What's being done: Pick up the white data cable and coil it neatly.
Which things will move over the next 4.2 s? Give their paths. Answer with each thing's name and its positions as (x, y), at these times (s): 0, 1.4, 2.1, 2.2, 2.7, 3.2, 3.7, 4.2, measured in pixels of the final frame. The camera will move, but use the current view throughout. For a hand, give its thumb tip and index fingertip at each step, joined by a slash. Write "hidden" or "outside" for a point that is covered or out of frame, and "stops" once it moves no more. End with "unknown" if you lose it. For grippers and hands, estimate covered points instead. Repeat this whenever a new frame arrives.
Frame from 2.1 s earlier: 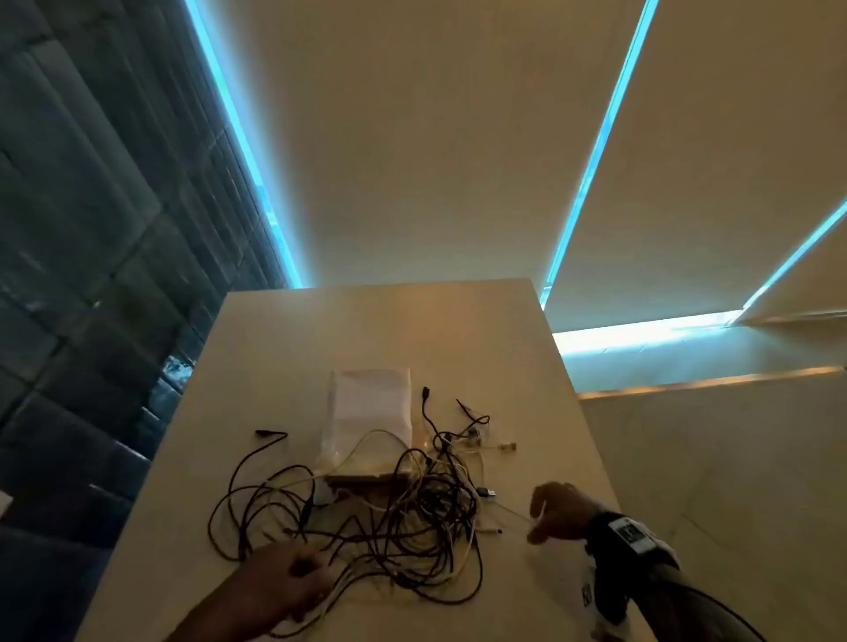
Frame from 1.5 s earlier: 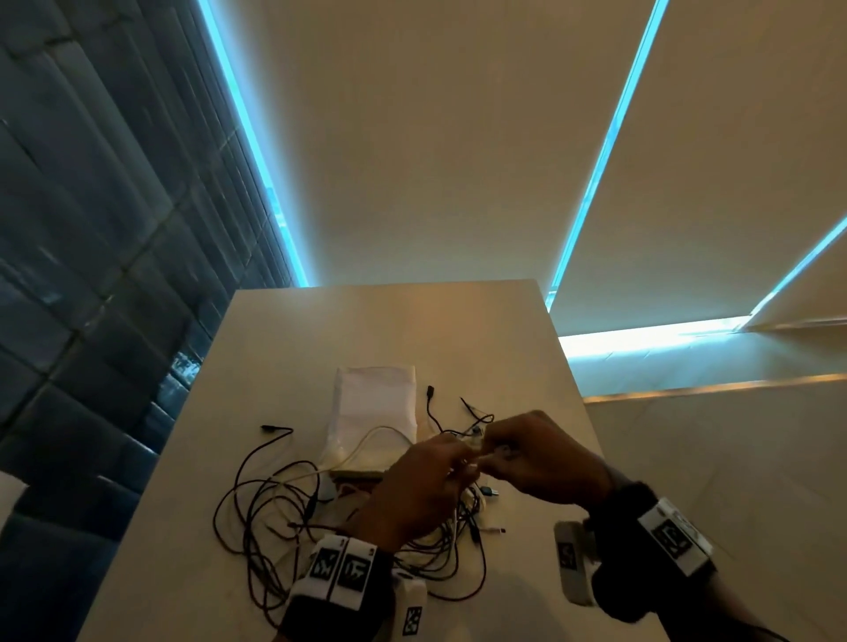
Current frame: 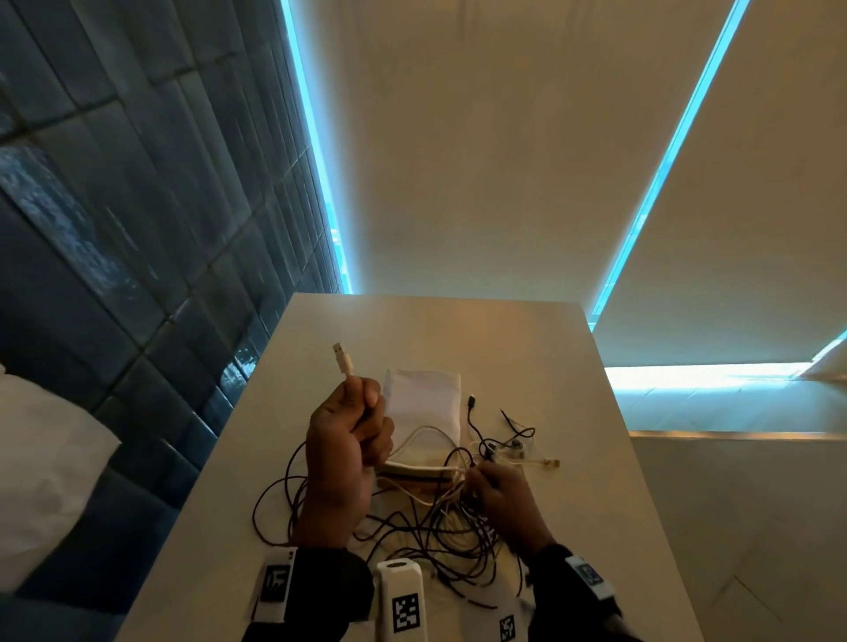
white USB data cable: (394, 463) (391, 480) (384, 444) (380, 440) (371, 451) (360, 440) (347, 446) (345, 425)
left hand: (353, 378)/(373, 404) (362, 403)/(372, 435) (360, 405)/(374, 438) (364, 408)/(382, 442) (352, 392)/(357, 427) (322, 388)/(327, 424) (311, 393)/(323, 425) (317, 393)/(335, 423)
right hand: (466, 472)/(466, 493) (427, 485)/(429, 509) (436, 425)/(429, 445) (419, 428)/(412, 448) (395, 462)/(400, 490) (408, 482)/(406, 507) (411, 444)/(407, 462) (356, 454)/(354, 472)

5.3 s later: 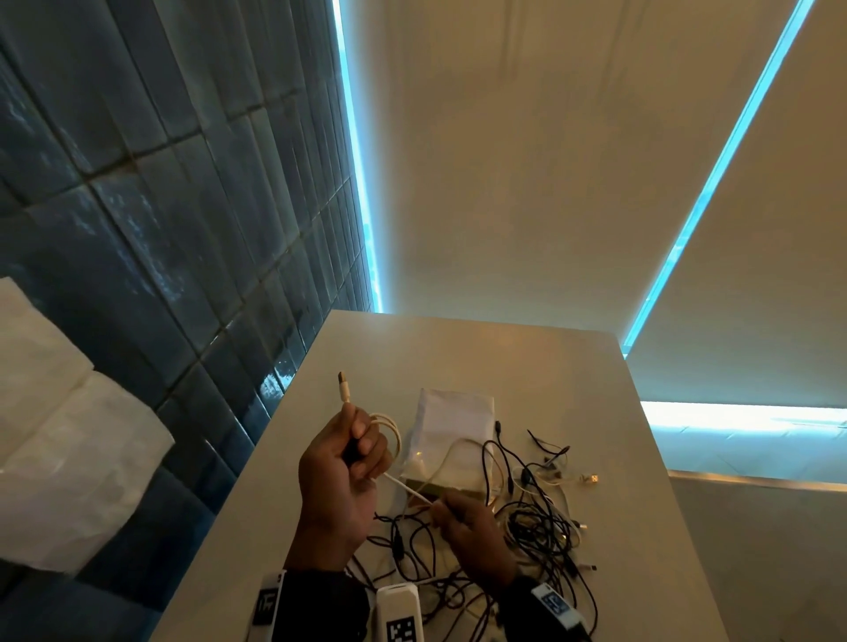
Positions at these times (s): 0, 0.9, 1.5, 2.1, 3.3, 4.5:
white USB data cable: (386, 443) (372, 441) (380, 436) (363, 440) (360, 443) (351, 441)
left hand: (347, 405)/(361, 436) (348, 407)/(361, 436) (343, 404)/(354, 437) (325, 405)/(338, 437) (322, 414)/(333, 447) (327, 416)/(350, 438)
right hand: (433, 502)/(430, 523) (382, 460)/(383, 475) (408, 488)/(404, 504) (413, 486)/(410, 505) (380, 493)/(380, 515) (361, 444)/(355, 467)

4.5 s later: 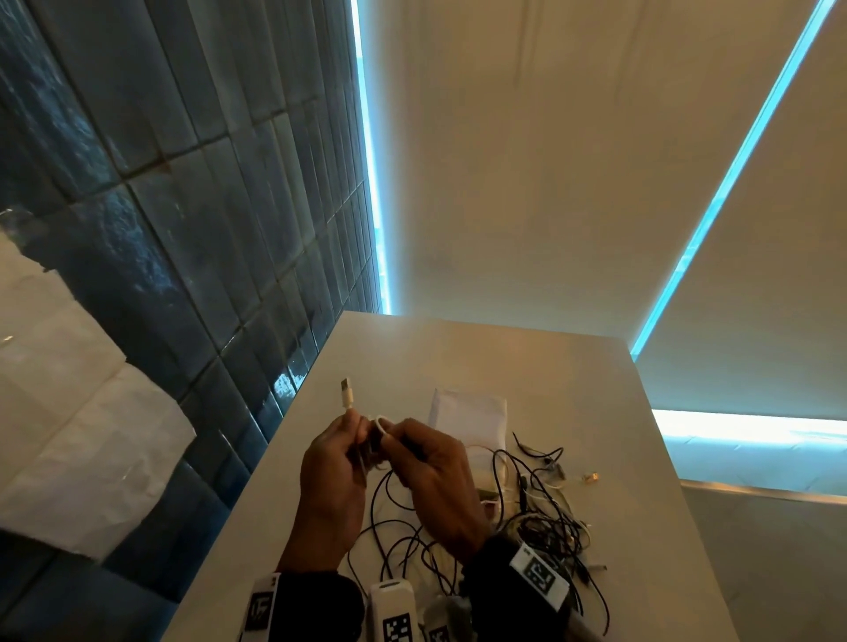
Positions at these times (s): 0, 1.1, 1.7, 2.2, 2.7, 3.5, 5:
white USB data cable: (375, 434) (357, 425) (364, 433) (371, 420) (362, 426) (374, 418) (353, 436)
left hand: (350, 410)/(373, 432) (314, 395)/(328, 425) (341, 407)/(366, 433) (328, 400)/(342, 434) (321, 403)/(334, 435) (347, 394)/(371, 421) (321, 399)/(341, 433)
right hand: (385, 437)/(379, 459) (422, 487)/(416, 513) (377, 445)/(373, 460) (390, 464)/(390, 492) (409, 492)/(409, 513) (387, 431)/(381, 446) (413, 446)/(403, 468)

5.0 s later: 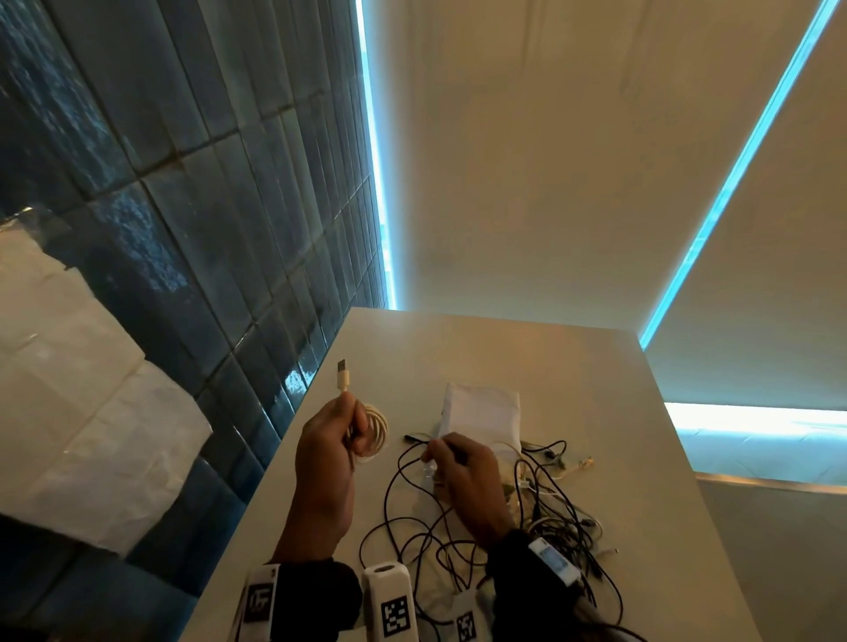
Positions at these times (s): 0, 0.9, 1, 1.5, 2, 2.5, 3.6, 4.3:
white USB data cable: (372, 430) (413, 427) (409, 432) (391, 432) (379, 437) (389, 423) (381, 428) (396, 412)
left hand: (340, 394)/(362, 427) (385, 399)/(408, 427) (378, 400)/(400, 421) (356, 400)/(381, 419) (348, 408)/(371, 424) (360, 404)/(384, 428) (347, 411)/(352, 428) (380, 404)/(389, 421)
right hand: (430, 439)/(421, 461) (409, 451)/(410, 488) (408, 456)/(408, 495) (426, 484)/(425, 515) (422, 422)/(410, 437) (393, 446)/(388, 471) (429, 482)/(432, 512) (395, 430)/(392, 454)

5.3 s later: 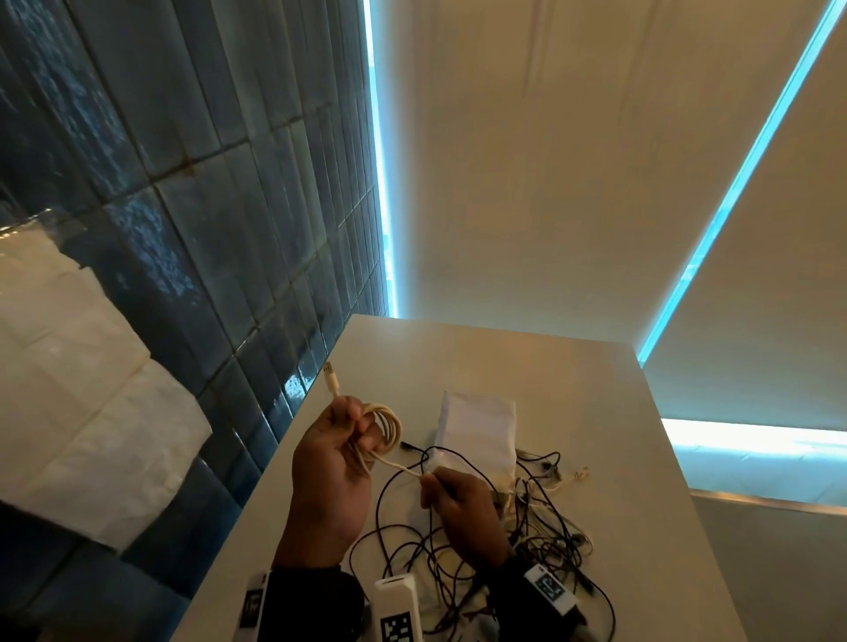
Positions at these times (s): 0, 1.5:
white USB data cable: (381, 430) (406, 424)
left hand: (352, 405)/(359, 416) (369, 400)/(392, 427)
right hand: (423, 474)/(426, 506) (406, 457)/(418, 497)

